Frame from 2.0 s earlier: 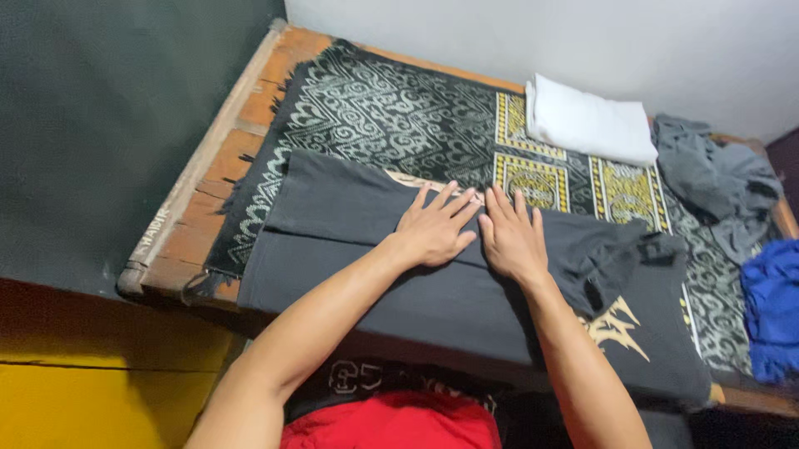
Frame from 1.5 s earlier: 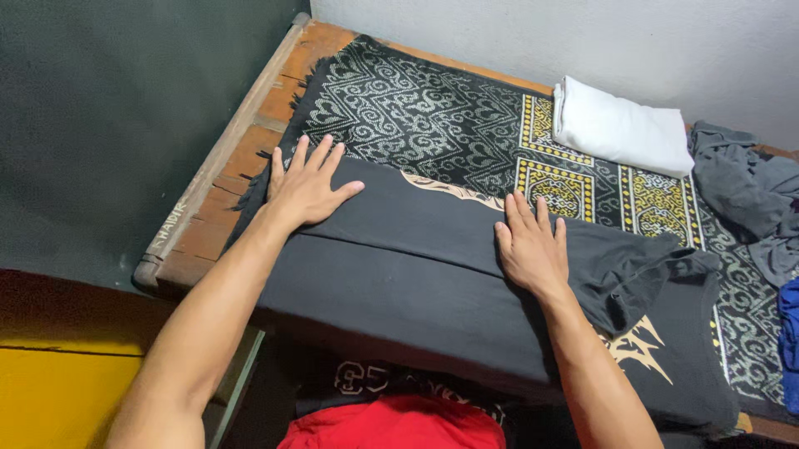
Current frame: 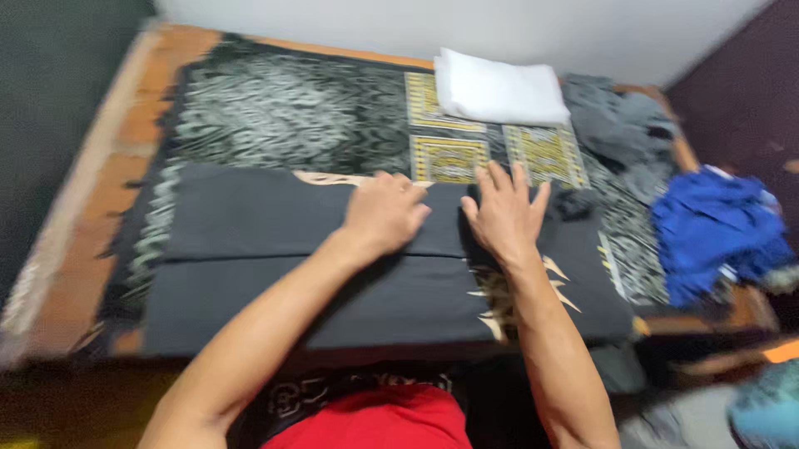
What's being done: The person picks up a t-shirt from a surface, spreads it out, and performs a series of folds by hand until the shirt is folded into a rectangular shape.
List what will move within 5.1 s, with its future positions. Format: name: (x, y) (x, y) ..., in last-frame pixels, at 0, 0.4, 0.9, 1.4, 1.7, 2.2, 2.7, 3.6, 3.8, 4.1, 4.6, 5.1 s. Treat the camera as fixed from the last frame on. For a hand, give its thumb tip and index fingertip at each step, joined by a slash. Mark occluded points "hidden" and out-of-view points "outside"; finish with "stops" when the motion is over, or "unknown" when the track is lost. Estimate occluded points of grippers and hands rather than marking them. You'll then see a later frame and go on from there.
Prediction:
dark gray t-shirt with tan print: (393, 259) (394, 251) (399, 255) (400, 257) (407, 266) (405, 264) (379, 244) (377, 235) (376, 234) (386, 246) stops
left hand: (426, 215)/(418, 196) (527, 282)/(523, 256) (516, 286)/(528, 276) (512, 302)/(528, 286) (511, 296)/(522, 288) (514, 288)/(515, 274) (483, 237)/(485, 203) (471, 222)/(471, 183) (472, 222)/(472, 183) (471, 222)/(471, 183) (472, 224)/(469, 182) (312, 203)/(291, 159)
right hand: (464, 204)/(480, 170) (567, 246)/(576, 234) (571, 231)/(557, 227) (554, 247)/(561, 248) (581, 293)/(593, 283) (571, 305)/(574, 300) (572, 187)/(577, 183) (519, 214)/(544, 187) (551, 208)/(576, 187) (491, 203)/(504, 170) (538, 198)/(565, 170) (470, 194)/(489, 165)

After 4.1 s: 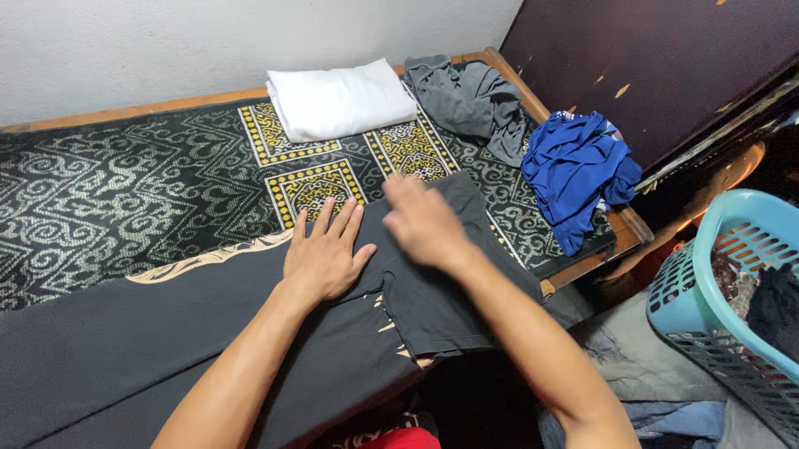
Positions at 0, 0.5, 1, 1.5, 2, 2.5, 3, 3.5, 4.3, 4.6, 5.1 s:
dark gray t-shirt with tan print: (262, 332) (262, 332) (262, 332) (262, 332) (262, 332) (264, 346) (245, 337) (223, 361) (214, 371) (180, 414) (211, 404)
left hand: (371, 248)/(358, 206) (374, 250)/(355, 205) (181, 306)/(136, 264) (164, 280)/(120, 245) (295, 259)/(265, 215) (27, 299)/(33, 290) (35, 292)/(13, 300) (3, 303)/outside (14, 307)/outside outside (5, 360)/outside
right hand: (384, 220)/(385, 181) (430, 194)/(444, 157) (362, 217)/(370, 178) (361, 213)/(372, 176) (370, 209)/(373, 176) (318, 223)/(315, 185) (58, 346)/(42, 291) (75, 307)/(77, 278) (65, 322)/(52, 289) (38, 436)/(31, 398) (61, 281)/(72, 288)

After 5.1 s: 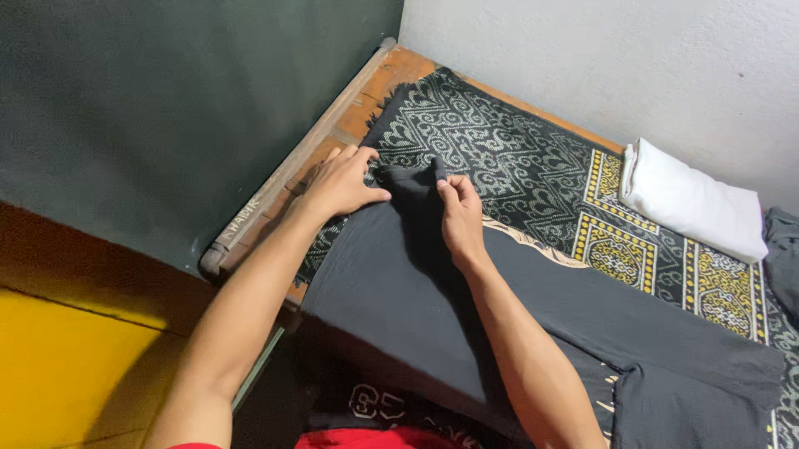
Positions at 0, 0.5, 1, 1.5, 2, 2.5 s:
left hand: (385, 197)/(373, 157) (391, 170)/(392, 164) (385, 165)/(393, 162) (384, 163)/(390, 162) (379, 166)/(385, 160) (377, 166)/(384, 164)
right hand: (443, 182)/(440, 189) (426, 193)/(427, 195) (429, 194)/(428, 194) (417, 200)/(418, 197) (363, 243)/(368, 229) (361, 274)/(351, 241)

